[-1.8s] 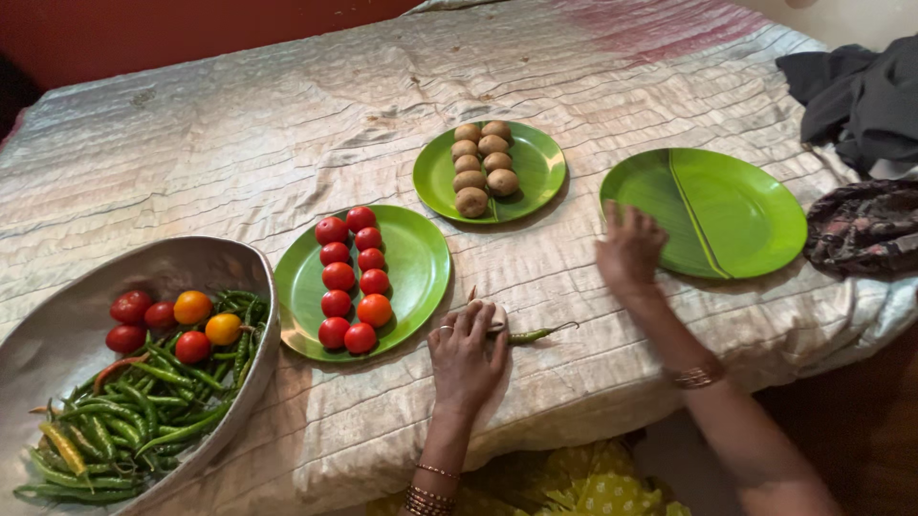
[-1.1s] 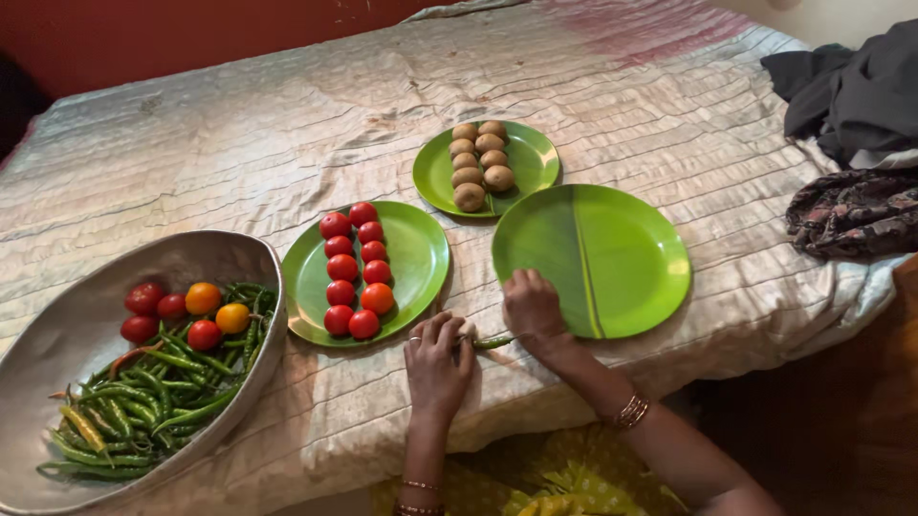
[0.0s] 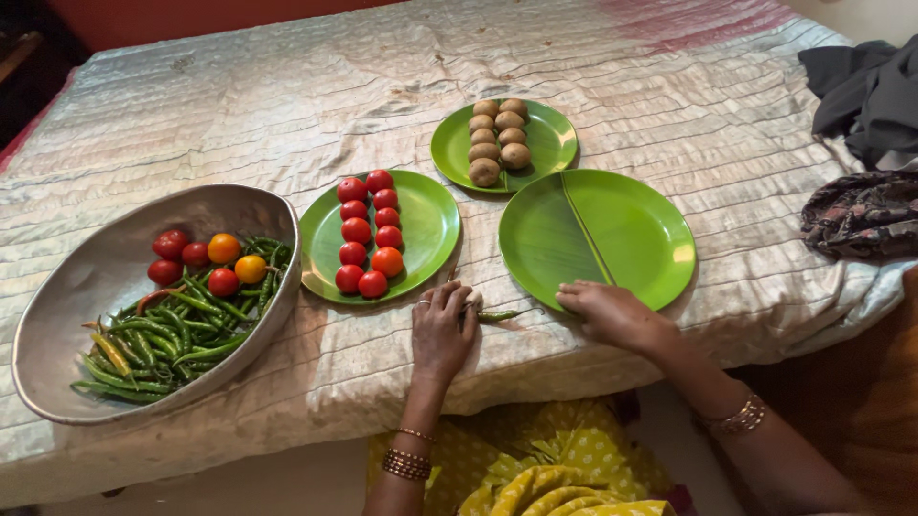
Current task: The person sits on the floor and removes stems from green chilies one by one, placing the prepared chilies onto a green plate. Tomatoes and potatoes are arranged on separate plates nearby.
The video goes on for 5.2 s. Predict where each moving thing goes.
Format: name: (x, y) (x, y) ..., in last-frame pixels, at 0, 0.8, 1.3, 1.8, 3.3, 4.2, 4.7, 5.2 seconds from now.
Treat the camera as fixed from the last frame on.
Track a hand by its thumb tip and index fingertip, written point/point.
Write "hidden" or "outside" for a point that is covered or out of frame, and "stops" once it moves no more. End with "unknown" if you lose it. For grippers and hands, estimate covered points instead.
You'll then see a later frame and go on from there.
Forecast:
curved green chili with brownish tip: (486, 317) (470, 324) (472, 330) stops
small white cloth wad: (473, 301) (452, 301) (455, 303) (465, 322) (444, 303) stops
left hand: (472, 308)/(467, 289) (451, 308)/(444, 291) (450, 315)/(449, 293) (464, 330)/(461, 309) (440, 315)/(439, 296) (443, 311)/(442, 296) stops
right hand: (569, 322)/(554, 301) (499, 323)/(492, 316) (488, 332)/(486, 318) (496, 340)/(489, 325) (488, 342)/(489, 329) outside (440, 460)/(412, 416) (538, 492)/(506, 485)

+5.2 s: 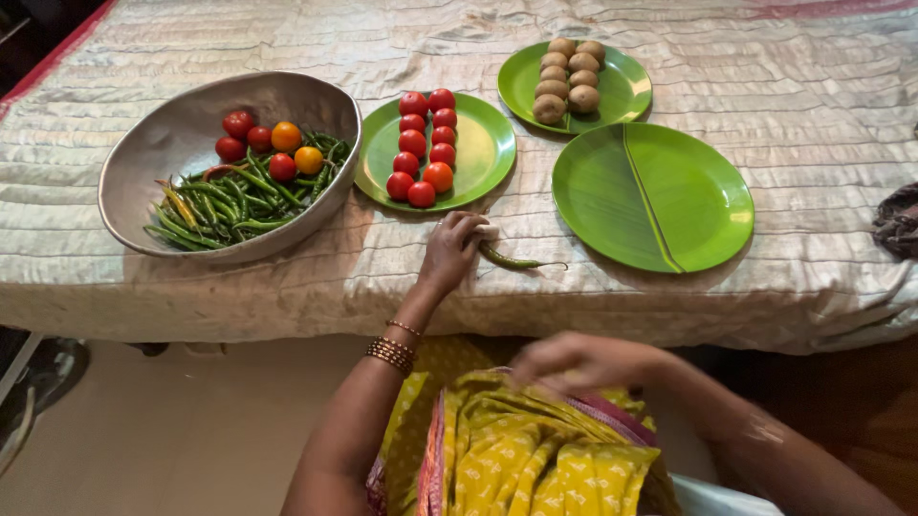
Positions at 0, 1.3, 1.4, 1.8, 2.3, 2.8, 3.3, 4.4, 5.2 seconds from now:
small white cloth wad: (486, 232) (515, 264) (506, 259) (480, 241) (484, 235) (515, 267) (482, 230) stops
left hand: (480, 236)/(483, 223) (512, 270)/(516, 252) (505, 264)/(504, 246) (479, 242)/(475, 229) (483, 237)/(481, 225) (512, 276)/(512, 258) (476, 237)/(476, 223) (488, 239)/(485, 223) (484, 238)/(484, 221)
right hand: (543, 398)/(513, 391) (523, 274)/(523, 259) (525, 274)/(524, 260) (523, 274)/(524, 262) (525, 276)/(526, 265) stops

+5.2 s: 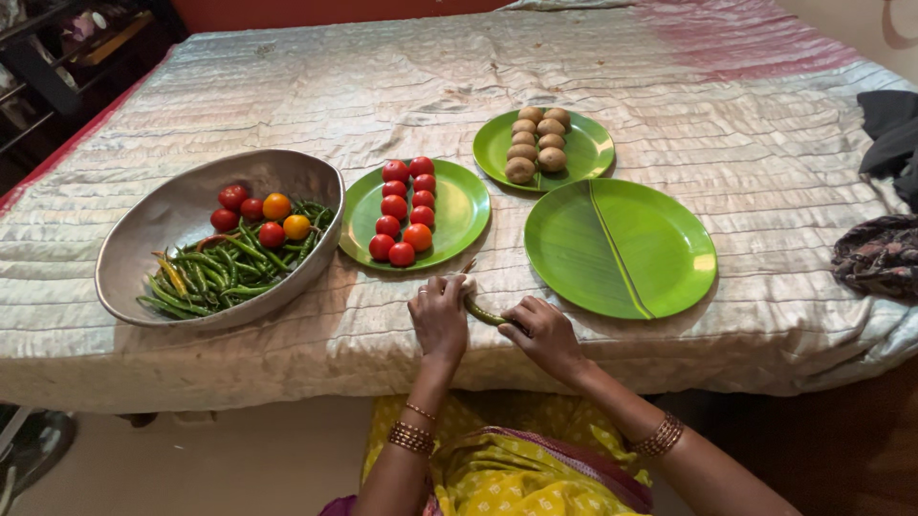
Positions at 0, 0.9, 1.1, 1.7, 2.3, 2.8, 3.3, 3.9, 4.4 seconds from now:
curved green chili with brownish tip: (480, 314) (482, 317) (479, 316) (474, 317) (471, 306) (474, 315) (473, 315) (488, 299) (466, 292)
small white cloth wad: (466, 285) (468, 297) (469, 300) (456, 302) (495, 309) (448, 311) (456, 313) (480, 298) (479, 297)
left hand: (462, 293)/(461, 277) (466, 297)/(465, 289) (473, 307)/(470, 293) (452, 303)/(451, 290) (489, 318)/(490, 302) (442, 310)/(441, 308) (459, 314)/(448, 314) (476, 302)/(476, 291) (496, 318)/(502, 285)

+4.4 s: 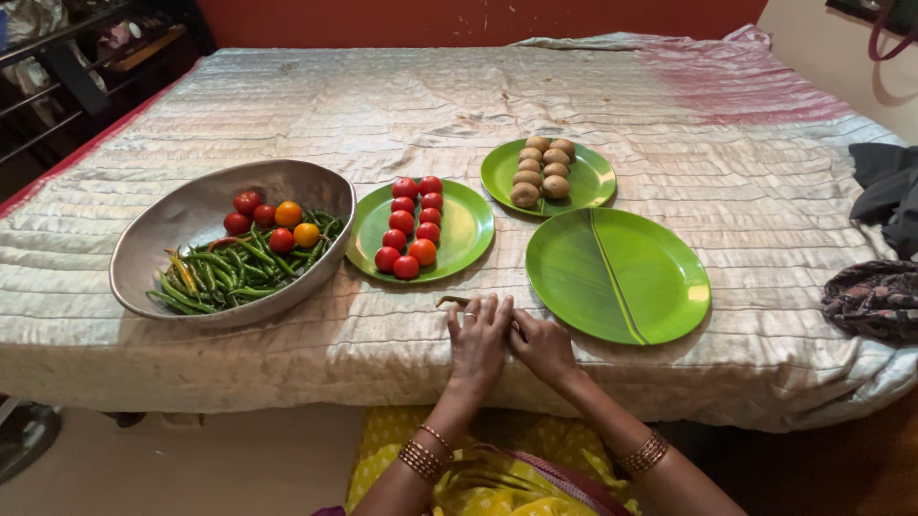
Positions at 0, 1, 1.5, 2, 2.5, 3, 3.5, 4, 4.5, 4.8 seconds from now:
curved green chili with brownish tip: (470, 302) (488, 312) (477, 309) (487, 316) (477, 312) (472, 314) (478, 307) (608, 260) (632, 271) (626, 282)
small white cloth wad: (484, 307) (481, 305) (453, 306) (486, 310) (449, 309) (438, 320) (429, 322) (474, 297) stops
left hand: (499, 329)/(507, 297) (476, 313)/(474, 293) (442, 323)/(443, 296) (481, 321)/(478, 296) (439, 320)/(440, 299) (430, 329)/(428, 306) (425, 336)/(421, 313) (472, 306)/(470, 290) stops
right hand: (508, 327)/(513, 321) (503, 328)/(506, 321) (503, 328)/(506, 321) (503, 330)/(505, 322) (502, 329)/(506, 321) (502, 329)/(506, 321) (509, 320)/(519, 321) (624, 262)/(616, 275) (650, 272)/(644, 291) (643, 286)/(643, 306)

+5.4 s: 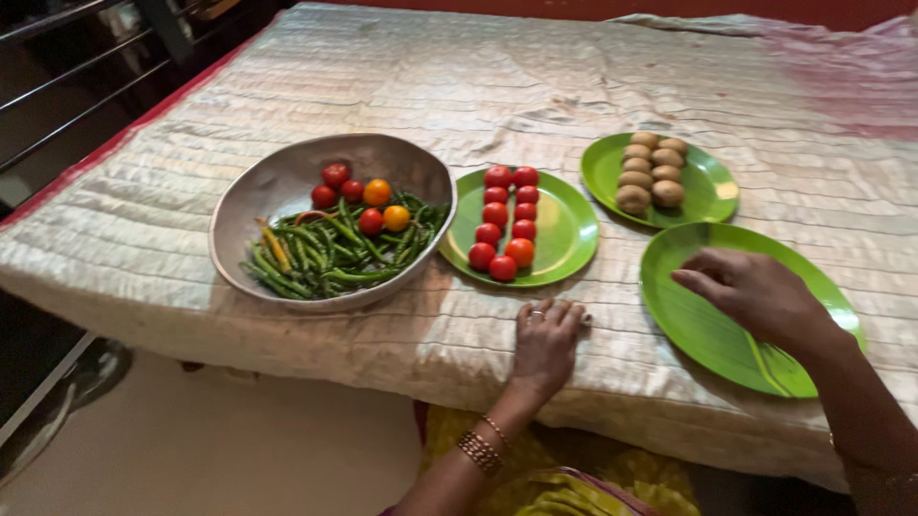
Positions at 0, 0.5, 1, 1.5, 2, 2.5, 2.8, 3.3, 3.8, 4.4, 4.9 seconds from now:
straight green chili: hidden hidden hidden hidden (390, 180) (596, 314) (601, 329) (601, 334) (599, 330) (596, 340) (592, 319)
small white cloth wad: (584, 318) (589, 322) hidden hidden hidden (580, 328) (575, 337) (598, 322) (618, 340) (576, 305) (615, 323)
left hand: (575, 327)/(580, 307) (583, 333)/(585, 309) (587, 345)/(588, 332) (587, 346)/(587, 334) (586, 344)/(584, 328) (582, 334)/(574, 312) (568, 337)/(571, 322) (595, 326)/(597, 317) (608, 345)/(614, 329) (569, 306)/(570, 291) (607, 328)/(610, 314)
right hand: (680, 282)/(682, 278) (437, 250)/(433, 235) (327, 257)/(323, 242) (334, 257)/(341, 254) (419, 205)/(428, 202) (619, 343)/(625, 337) (619, 353)/(625, 339) (614, 354)/(619, 343) (614, 356)/(617, 348) (620, 365)/(624, 351) (602, 337)/(603, 334)

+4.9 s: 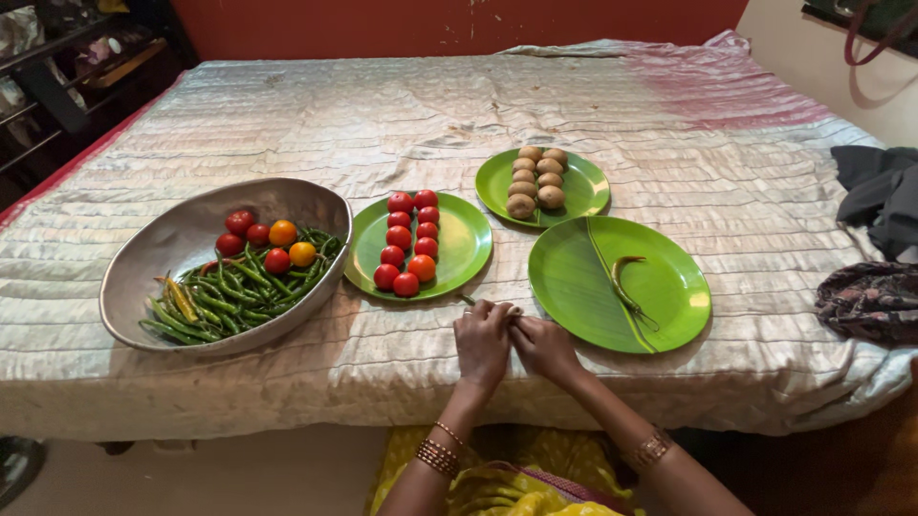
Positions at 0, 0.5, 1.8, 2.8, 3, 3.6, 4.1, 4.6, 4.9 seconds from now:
small white cloth wad: (514, 314) (473, 295) (498, 319) (498, 310) (469, 297) (498, 312) (471, 300) (495, 309) (468, 295)
left hand: (508, 319)/(509, 306) (470, 297)/(468, 287) (498, 323)/(494, 315) (497, 315)/(490, 309) (468, 304)/(459, 293) (498, 311)/(487, 314) (469, 294)/(458, 296) (498, 317)/(486, 308) (466, 301)/(459, 297)

